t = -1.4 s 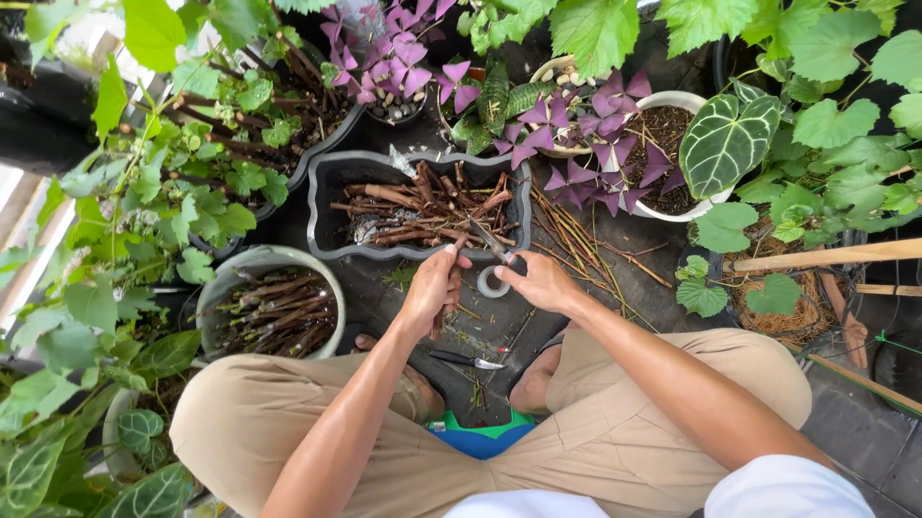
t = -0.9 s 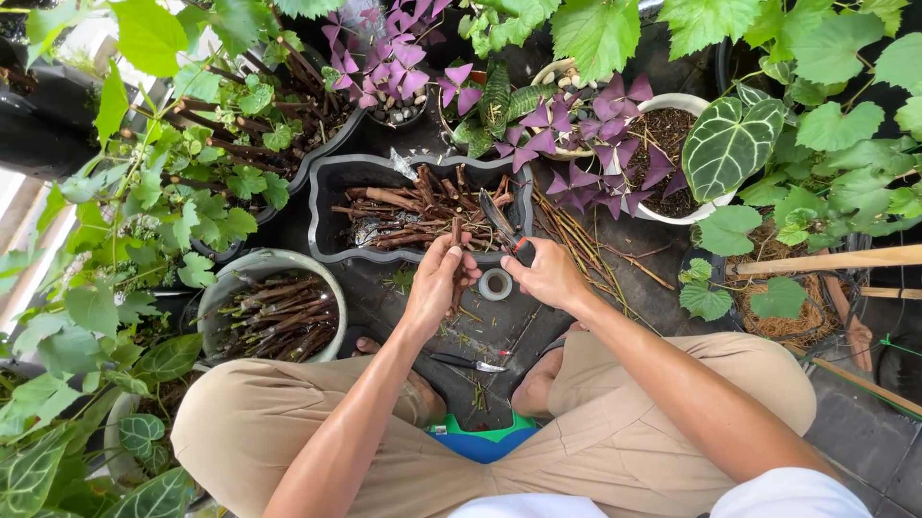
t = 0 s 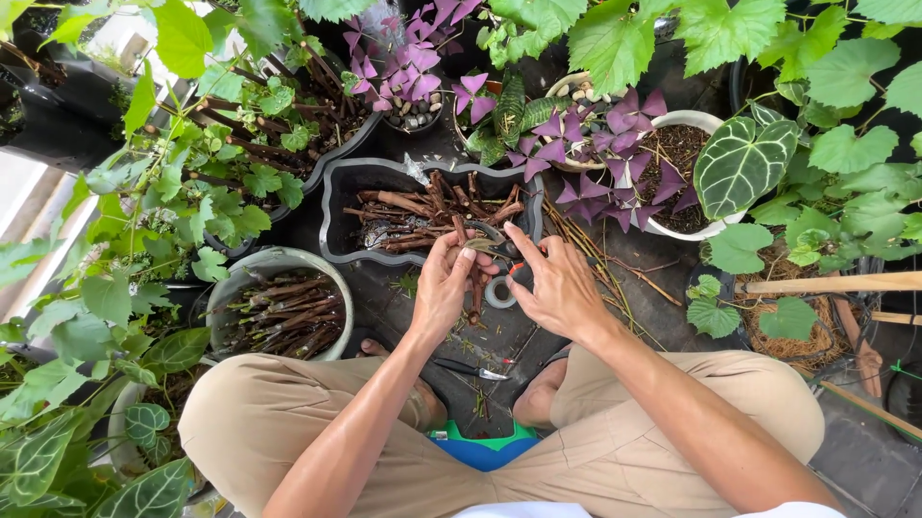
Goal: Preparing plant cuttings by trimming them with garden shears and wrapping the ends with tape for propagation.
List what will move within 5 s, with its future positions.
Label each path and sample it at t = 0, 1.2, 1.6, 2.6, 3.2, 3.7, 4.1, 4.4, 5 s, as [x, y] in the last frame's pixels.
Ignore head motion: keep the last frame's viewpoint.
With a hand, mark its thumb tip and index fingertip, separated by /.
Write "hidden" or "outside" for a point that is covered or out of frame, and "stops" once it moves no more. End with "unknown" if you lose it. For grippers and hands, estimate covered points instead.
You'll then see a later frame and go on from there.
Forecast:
black-handled pruning shears: [509, 260] [513, 263] [515, 259] [496, 276] [500, 254] [495, 277] [503, 249] [498, 281] [512, 239]
brown woody stem cutting: [470, 266] [467, 278] [474, 287] [465, 265] [478, 272] [464, 266] [474, 266] [465, 273] [471, 278]
left hand: [466, 251]/[472, 231] [477, 255]/[475, 246] [484, 261]/[484, 255] [467, 256]/[475, 243] [480, 263]/[486, 269] [464, 261]/[469, 251] [473, 268]/[475, 263] [473, 270]/[471, 261] [482, 276]/[478, 270]
right hand: [514, 280]/[510, 230] [514, 289]/[513, 236] [518, 281]/[518, 227] [515, 267]/[497, 246] [523, 246]/[508, 223] [514, 266]/[498, 247] [527, 243]/[513, 222] [517, 268]/[501, 253] [536, 230]/[522, 213]

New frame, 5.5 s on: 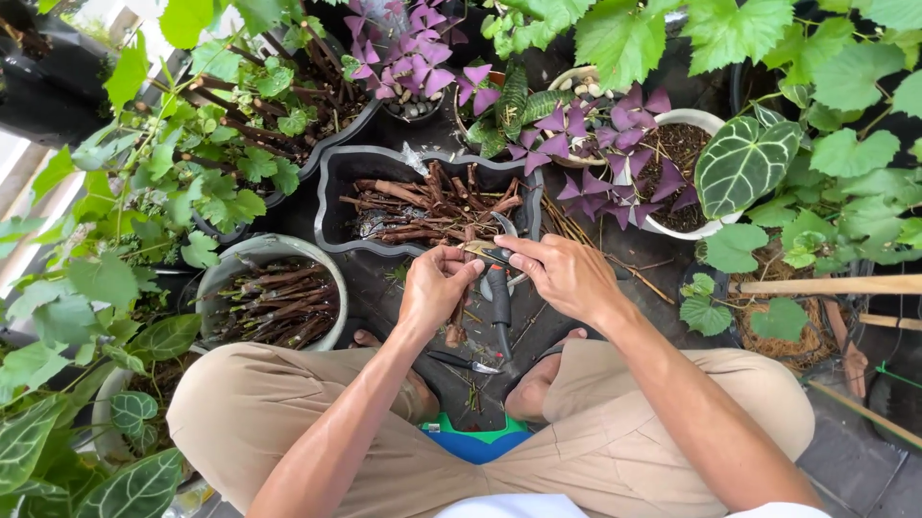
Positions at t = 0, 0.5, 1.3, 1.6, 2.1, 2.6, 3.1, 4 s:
black-handled pruning shears: [498, 272] [494, 274] [504, 230] [494, 270] stops
brown woody stem cutting: [461, 292] [455, 286] [462, 289] [453, 280] [453, 282] [452, 270] stops
left hand: [478, 269]/[469, 264] [471, 266]/[458, 255] [479, 274]/[467, 265] [470, 257]/[459, 251] [475, 260]/[467, 255] [461, 250]/[459, 242] [468, 256]/[471, 251] [458, 251]/[471, 249]
right hand: [519, 257]/[501, 241] [513, 257]/[493, 245] [528, 223]/[513, 205] [510, 254]/[492, 240] [513, 246]/[497, 230] [511, 244]/[492, 230] [511, 251]/[497, 232] [508, 252]/[490, 231]

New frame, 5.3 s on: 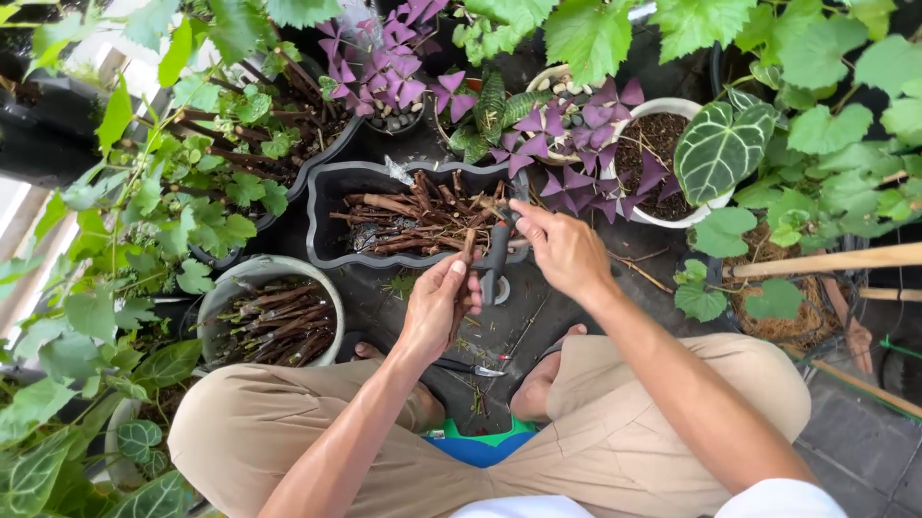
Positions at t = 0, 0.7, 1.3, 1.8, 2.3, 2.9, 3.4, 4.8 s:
black-handled pruning shears: [501, 232] [488, 250] [487, 272] [483, 276] [498, 244] [483, 260] [478, 274] [505, 230]
left hand: [459, 264]/[477, 253] [458, 264]/[469, 255] [458, 265]/[464, 255] [446, 261]/[462, 256] [451, 257]/[467, 247] [449, 260]/[467, 254] [436, 258]/[447, 241] [453, 266]/[459, 253]
right hand: [522, 221]/[510, 204] [511, 240]/[496, 220] [504, 258]/[487, 241] [497, 261]/[478, 248] [519, 235]/[498, 219] [504, 248]/[487, 228] [492, 258]/[475, 243] [527, 219]/[513, 204]

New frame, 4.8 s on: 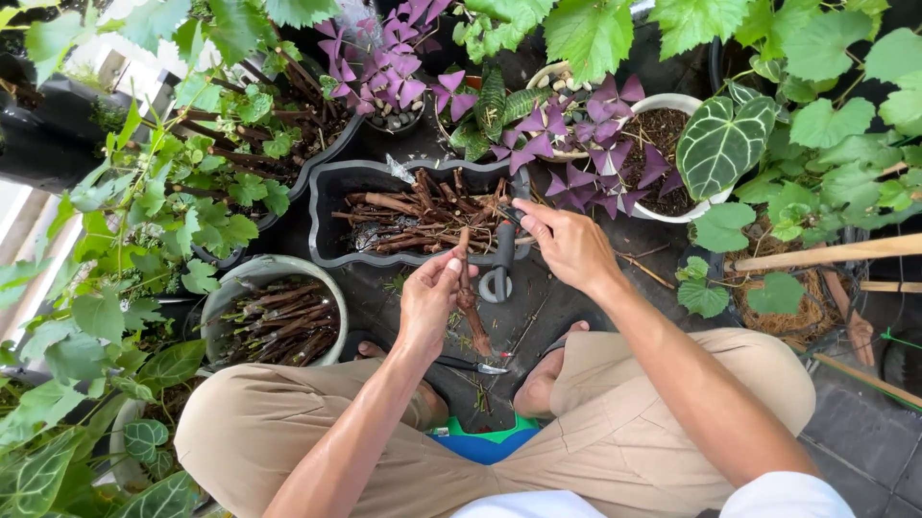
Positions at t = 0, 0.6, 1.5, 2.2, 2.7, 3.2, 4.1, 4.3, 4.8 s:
black-handled pruning shears: [507, 229] [501, 230] [502, 231] [509, 232] [498, 241] [499, 249] [500, 250] [485, 264] [487, 254]
brown woody stem cutting: [467, 292] [467, 294] [458, 291] [457, 295] [456, 295] [475, 271] [438, 252] [449, 265] [446, 264]
left hand: [455, 265]/[461, 252] [458, 265]/[466, 255] [449, 263]/[458, 252] [460, 260]/[464, 259] [461, 262]/[465, 268] [477, 273]/[481, 229] [448, 249]/[440, 230] [455, 253]/[443, 233] [461, 256]/[449, 241]
right hand: [529, 218]/[516, 203] [525, 220]/[511, 203] [526, 222]/[508, 206] [531, 222]/[517, 205] [519, 227]/[505, 213] [518, 239]/[510, 213] [522, 237]/[508, 214] [508, 248]/[490, 229] [512, 243]/[494, 222]

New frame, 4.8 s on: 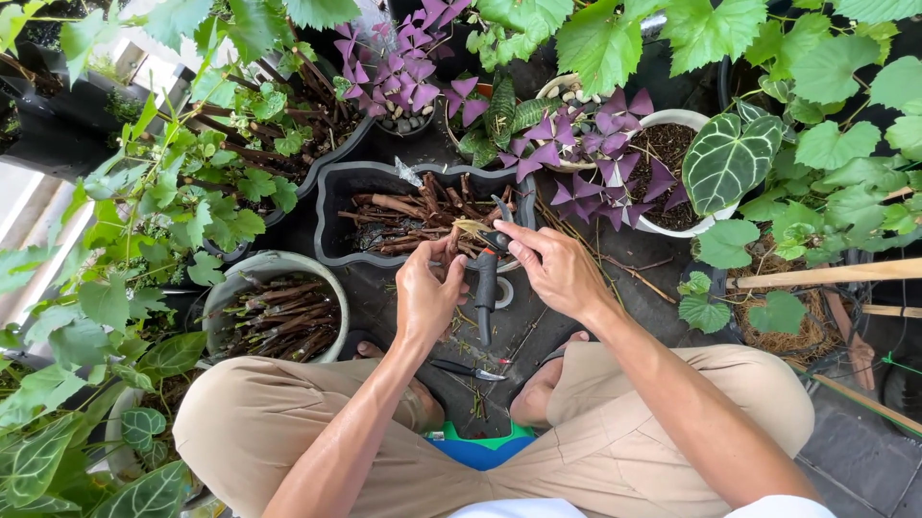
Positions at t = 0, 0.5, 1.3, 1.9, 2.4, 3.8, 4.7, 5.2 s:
black-handled pruning shears: [490, 258] [483, 267] [480, 274] [481, 270] [486, 263] [483, 273] [503, 241] [520, 266]
brown woody stem cutting: [449, 266] [452, 278] [452, 284] [455, 282] [449, 287] [445, 285] [448, 272] [443, 280]
left hand: [464, 259]/[452, 244] [460, 258]/[452, 252] [454, 259]/[449, 238] [459, 262]/[450, 246] [450, 260]/[449, 241] [449, 260]/[461, 254] [452, 268]/[467, 255] [439, 247]/[459, 269]
right hand: [515, 246]/[497, 225] [507, 255]/[489, 234] [504, 260]/[485, 244] [504, 253]/[486, 238] [509, 247]/[492, 232] [506, 255]/[486, 239] [524, 236]/[510, 214] [518, 238]/[491, 222]

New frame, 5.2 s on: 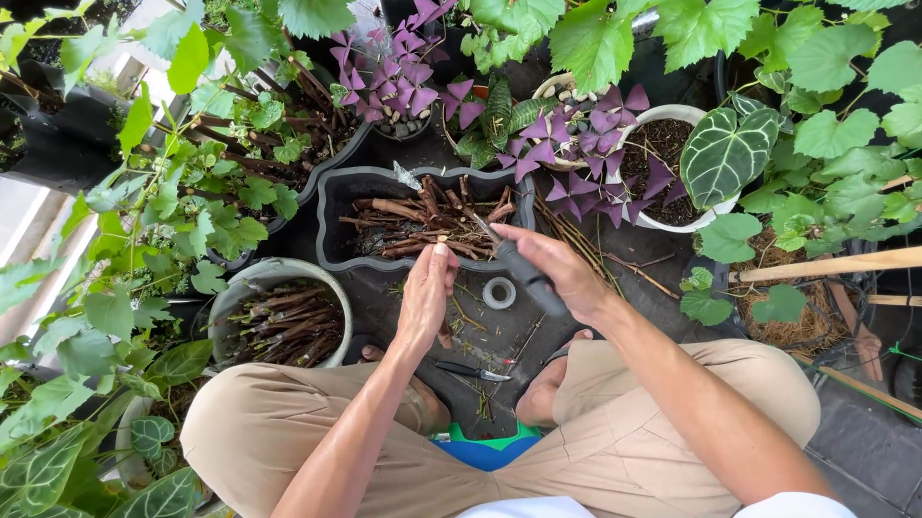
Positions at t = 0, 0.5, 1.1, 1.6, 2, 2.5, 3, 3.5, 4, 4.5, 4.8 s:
black-handled pruning shears: [519, 265] [520, 259] [511, 272] [504, 257] [500, 266] [499, 265] [502, 269] [501, 278] [509, 274] [512, 274] [525, 314]
brown woody stem cutting: [442, 281] [450, 282] [446, 281] [446, 262] [450, 263] [451, 264] [453, 271] [458, 273] [460, 269] [445, 268] [436, 268]
left hand: [438, 248]/[458, 269] [463, 267]/[463, 265] [442, 258]/[465, 245] [453, 249]/[451, 270] [460, 252]/[453, 274] [460, 253]/[455, 269] [463, 257]/[454, 277] [466, 264]/[457, 285] [467, 265]/[456, 285] [468, 261]/[448, 284] [440, 255]/[456, 244]
right hand: [515, 237]/[489, 221] [554, 229]/[507, 240] [533, 271]/[496, 249] [505, 277]/[496, 240] [501, 281]/[494, 246] [502, 281]/[494, 245] [498, 287]/[500, 261] [497, 300]/[503, 280] [495, 293]/[509, 272] [507, 290]/[514, 269] [534, 332]/[537, 301]

